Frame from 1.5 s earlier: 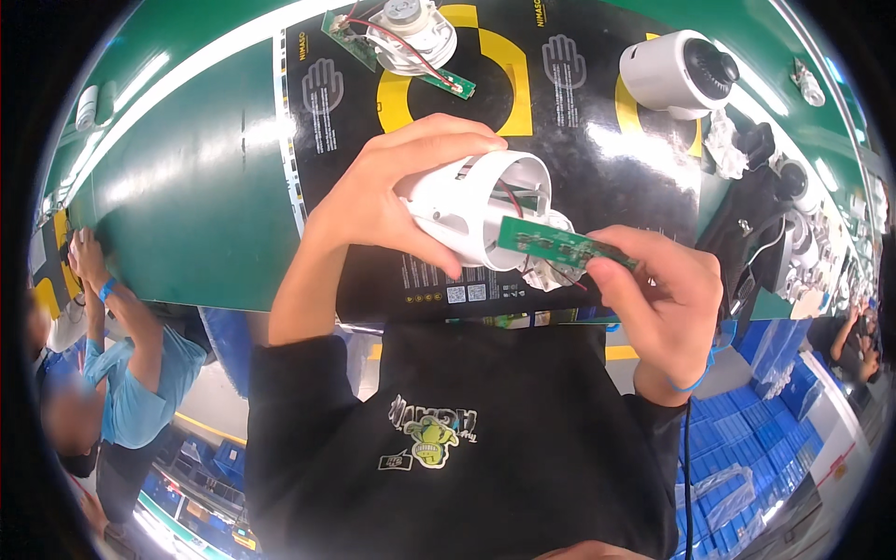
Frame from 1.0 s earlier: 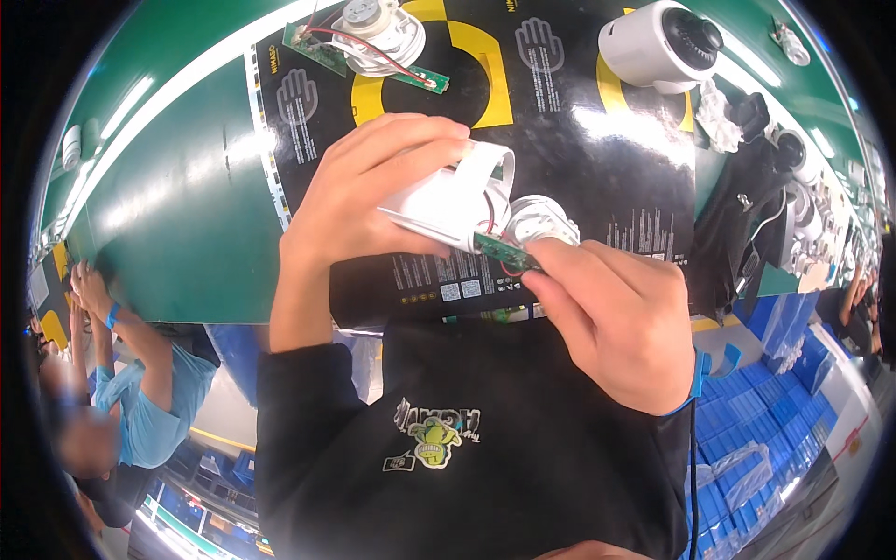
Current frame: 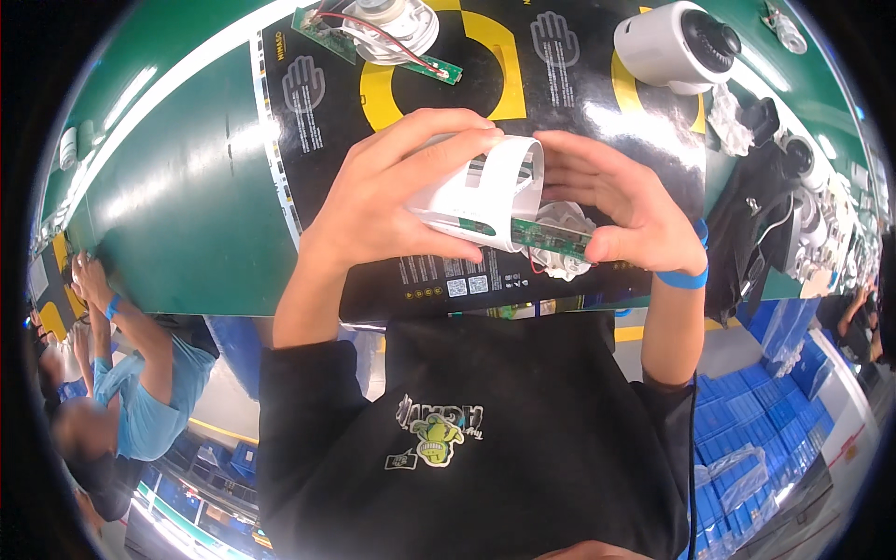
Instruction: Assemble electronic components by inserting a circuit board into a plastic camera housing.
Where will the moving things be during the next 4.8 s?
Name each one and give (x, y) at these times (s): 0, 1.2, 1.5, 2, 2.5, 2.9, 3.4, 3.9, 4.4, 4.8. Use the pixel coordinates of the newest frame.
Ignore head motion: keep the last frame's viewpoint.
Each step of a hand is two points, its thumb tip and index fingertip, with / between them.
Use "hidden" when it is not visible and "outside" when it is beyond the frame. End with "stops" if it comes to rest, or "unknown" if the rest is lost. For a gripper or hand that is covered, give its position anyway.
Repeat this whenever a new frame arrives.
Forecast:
white cylindrical plastic housing: (476, 192) (486, 208) (489, 210) (495, 197) (499, 208) (508, 186) (474, 178) (579, 172) (592, 192) (566, 208)
long green circuit board: (543, 238) (475, 241) (478, 243) (463, 238) (473, 229) (473, 229) (473, 230) hidden hidden hidden
white motor assembly: (561, 235) (561, 235) (561, 235) (601, 240) (579, 241) (593, 201) (552, 178) (561, 174) (560, 181) (535, 198)
left hand: (472, 249)/(499, 140) (472, 253)/(501, 166) (479, 253)/(506, 167) (490, 251)/(514, 146) (495, 271)/(523, 146) (517, 219)/(513, 135) (517, 246)/(489, 124) (591, 251)/(631, 121) (569, 221)/(604, 128) (586, 260)/(613, 127)
right hand: (579, 260)/(546, 139) (543, 207)/(491, 146) (548, 217)/(512, 143) (587, 306)/(635, 190) (586, 279)/(592, 208) (573, 244)/(617, 161) (546, 266)/(593, 116) (528, 198)/(610, 129) (524, 200)/(616, 152) (519, 235)/(588, 137)

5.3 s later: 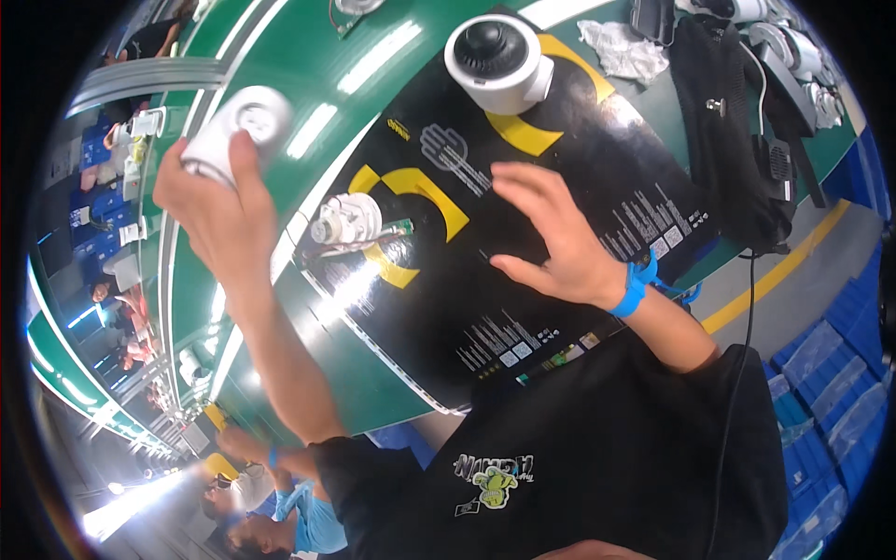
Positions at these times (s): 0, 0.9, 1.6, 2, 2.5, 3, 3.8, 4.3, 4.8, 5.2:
white cylindrical plastic housing: (235, 137) (230, 172) hidden hidden hidden hidden hidden hidden hidden hidden
white cylindrical housing with black cap: (498, 63) (498, 63) (506, 298) (527, 335) (493, 348) (494, 338) (460, 293) (446, 216) (504, 244) (510, 245)
white motor assembly: (347, 221) (347, 221) (347, 221) (354, 239) (478, 305) stops
long green circuit board: (395, 228) (395, 228) (395, 228) (418, 234) (469, 273) (469, 273) (507, 281) (537, 288) (521, 304) (525, 306)
long dark green circuit board: (350, 248) (350, 248) (350, 248) (398, 228) (524, 172) (512, 170) (585, 177) (698, 240) (508, 191) (500, 195)
left hand: (261, 143)/(197, 139) (244, 178)/(222, 165) (451, 381)/(483, 265) (460, 405)/(507, 317) (444, 410)/(485, 317) (444, 407)/(484, 305) (408, 377)/(439, 266) (449, 305)/(368, 221) (462, 310)/(426, 223) (466, 317)/(434, 228)
right hand: (503, 259)/(498, 187) (553, 172)/(586, 105) (468, 229)/(440, 195) (460, 217)/(452, 202) (588, 152)/(538, 117) (507, 175)/(492, 167) (568, 272)/(567, 231) (722, 250)/(689, 205) (520, 193)/(509, 184) (505, 197)/(504, 185)

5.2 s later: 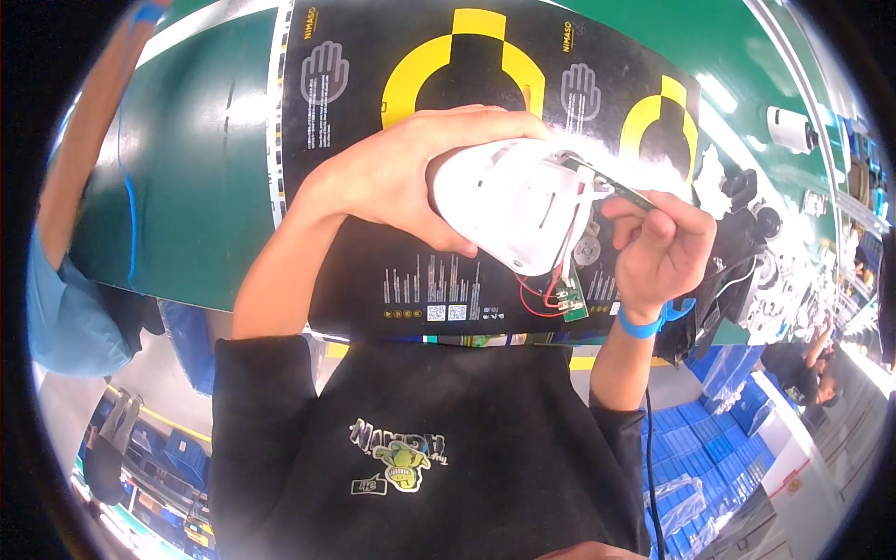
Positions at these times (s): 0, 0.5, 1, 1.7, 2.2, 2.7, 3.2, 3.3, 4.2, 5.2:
white cylindrical housing with black cap: (511, 203) (509, 209) (514, 214) (526, 236) (513, 182) (492, 167) (484, 211) (487, 213) (488, 206) (474, 209)
long green circuit board: (571, 290) (574, 302) (577, 304) (586, 285) (588, 239) (598, 233) (558, 270) (551, 277) (543, 284) (522, 290)
long dark green circuit board: (610, 183) (609, 189) (586, 188) (556, 158) (532, 137) (535, 125) (528, 190) (530, 193) (534, 187) (517, 186)
left hand: (464, 245)/(535, 140) (463, 251)/(539, 146) (467, 252)/(548, 158) (480, 262)/(568, 185) (463, 244)/(537, 119) (447, 218)/(514, 106) (428, 261)/(505, 157) (428, 258)/(507, 157) (429, 256)/(505, 151) (426, 255)/(497, 152)
right hand: (654, 207)/(657, 199) (652, 210)/(657, 199) (589, 216)/(607, 187) (576, 206)/(555, 160) (573, 204)/(544, 154) (616, 267)/(604, 214) (593, 300)/(617, 272) (594, 305)/(614, 276) (584, 326)/(593, 297) (584, 350)/(586, 309)

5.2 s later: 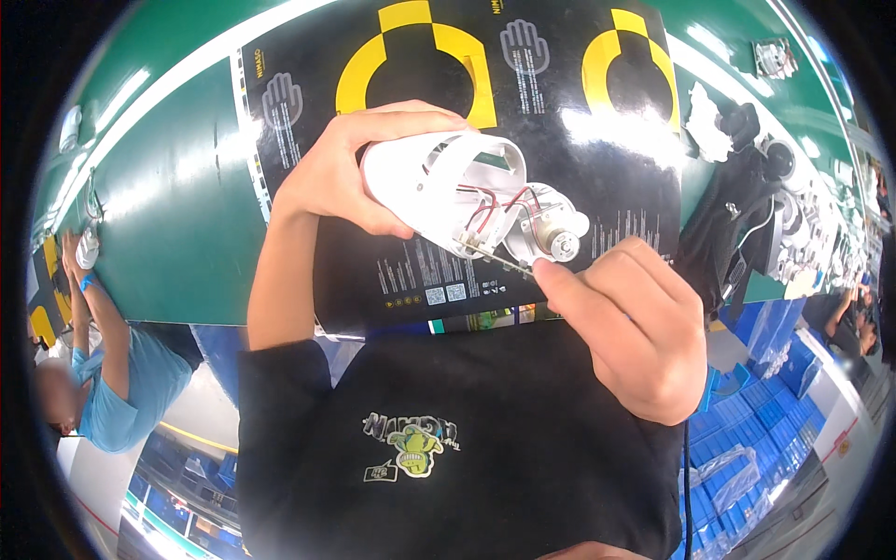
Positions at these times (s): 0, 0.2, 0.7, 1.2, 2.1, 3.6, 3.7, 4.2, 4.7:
white cylindrical housing with black cap: (445, 190) (439, 192) (435, 178) (424, 169) (434, 178) (502, 189) (505, 193) (479, 195) (476, 219)
white motor assembly: (543, 225) (543, 225) (543, 225) (543, 225) (543, 225) (543, 225) (543, 225) (594, 215) (597, 230)
long green circuit board: (501, 260) (488, 267) (469, 254) (467, 237) (488, 243) (514, 233) (516, 237) (462, 242) (446, 247)
long dark green circuit board: (489, 160) (484, 161) (474, 146) (454, 131) (467, 150) hidden hidden hidden hidden
left hand: (406, 242)/(459, 131) (399, 241)/(457, 134) (400, 232)/(448, 126) (398, 218)/(434, 109) (412, 234)/(444, 122) (476, 240)/(517, 141) (480, 234)/(513, 137) (433, 258)/(491, 138) (434, 233)/(509, 143)
right hand: (574, 315)/(559, 268) (559, 317)/(548, 275) (531, 331)/(536, 287) (531, 303)/(542, 259) (530, 286)/(537, 254) (525, 219)/(482, 82) (535, 215)/(497, 82) (650, 270)/(588, 165) (582, 299)/(644, 157)

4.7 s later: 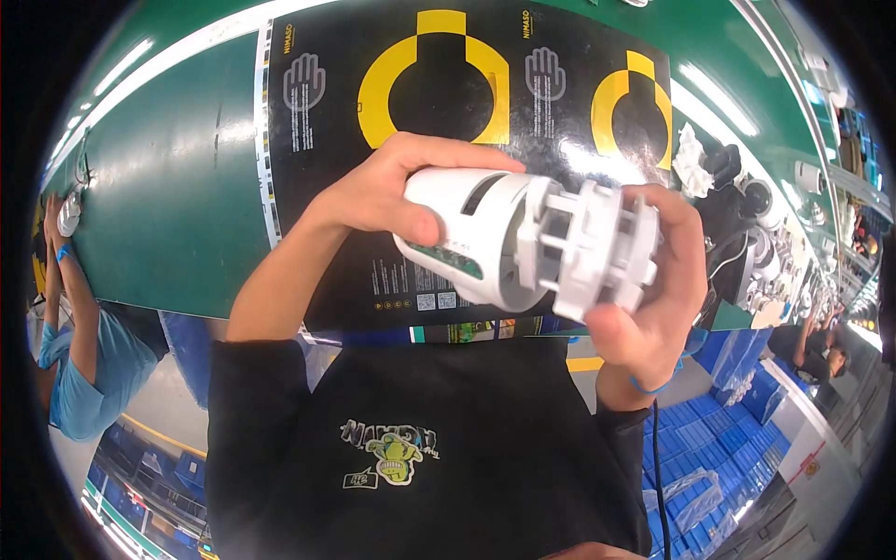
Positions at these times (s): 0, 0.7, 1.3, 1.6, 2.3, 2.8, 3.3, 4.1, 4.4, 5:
white cylindrical housing with black cap: (473, 232) (462, 251) (560, 231) (573, 238) (555, 257) (577, 257) (573, 251) (571, 236) (568, 236) (578, 230)
white motor assembly: (591, 249) (555, 267) (614, 261) (589, 270) (595, 281) (615, 289) (616, 275) (613, 254) (612, 254) (536, 225)
long green circuit board: (442, 256) (446, 218) (542, 224) (544, 227) (530, 247) (556, 247) (551, 242) (551, 227) (544, 226) hidden
white motor assembly with wired boards: (655, 9) (655, 9) (655, 9) (655, 9) (653, 73) (645, 127) stops
left hand: (435, 241)/(508, 164) (443, 181)/(512, 201) (562, 152)/(558, 73) outside (641, 134)/(645, 120) (545, 295)/(607, 202) (548, 291)/(600, 195) (554, 288)/(598, 176) (555, 297)/(595, 175) (553, 307)/(592, 186)
right hand: (575, 311)/(634, 187) (554, 302)/(541, 257) (535, 290)/(648, 220) (523, 284)/(620, 239) (527, 300)/(632, 232) (543, 323)/(657, 254) (547, 304)/(656, 224) (549, 296)/(641, 185) (540, 307)/(662, 180) (509, 270)/(601, 166)

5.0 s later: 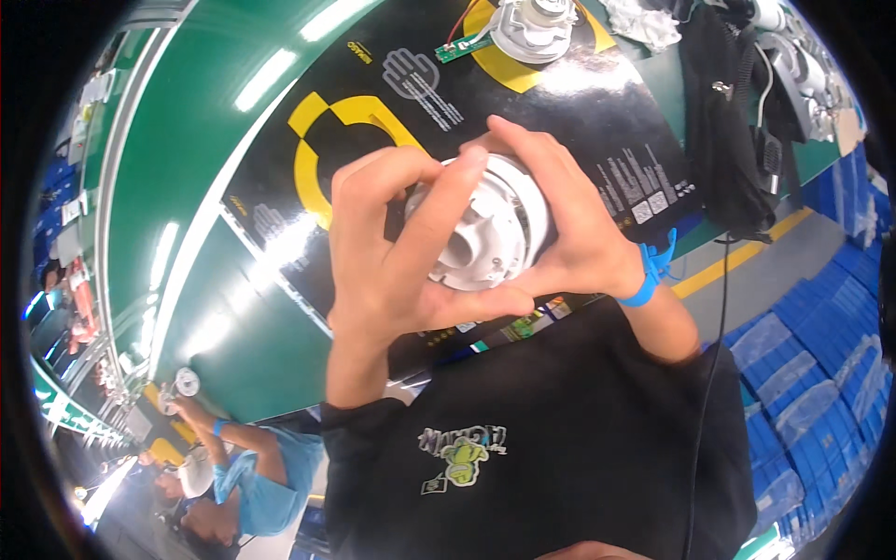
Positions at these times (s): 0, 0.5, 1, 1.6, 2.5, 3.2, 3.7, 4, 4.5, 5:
white cylindrical housing with black cap: (511, 210) (499, 220) (505, 204) (502, 201) (491, 246) (494, 241) (525, 251) (519, 255) (523, 263) (526, 246)
white motor assembly: (473, 231) (452, 236) (479, 218) (454, 231) (492, 243) (500, 239) (586, 228) (574, 244) (576, 261) (579, 285)
long green circuit board: hidden hidden hidden hidden hidden hidden (504, 235) (495, 248) (501, 261) (503, 279)
left hand: (530, 301)/(473, 170) (499, 269)/(445, 175) (521, 251)/(455, 132) (517, 286)/(466, 146) (499, 332)/(490, 142) (466, 208)/(488, 145) (540, 303)/(528, 158) (534, 297)/(536, 171) (542, 297)/(534, 184) (529, 303)/(541, 208)
right hand: (488, 278)/(487, 129) (487, 278)/(474, 134) (488, 258)/(483, 121) (491, 233)/(505, 146) (505, 337)/(482, 176) (508, 330)/(481, 192) (634, 312)/(609, 120) (557, 340)/(555, 222) (556, 354)/(574, 248) (616, 363)/(565, 184)

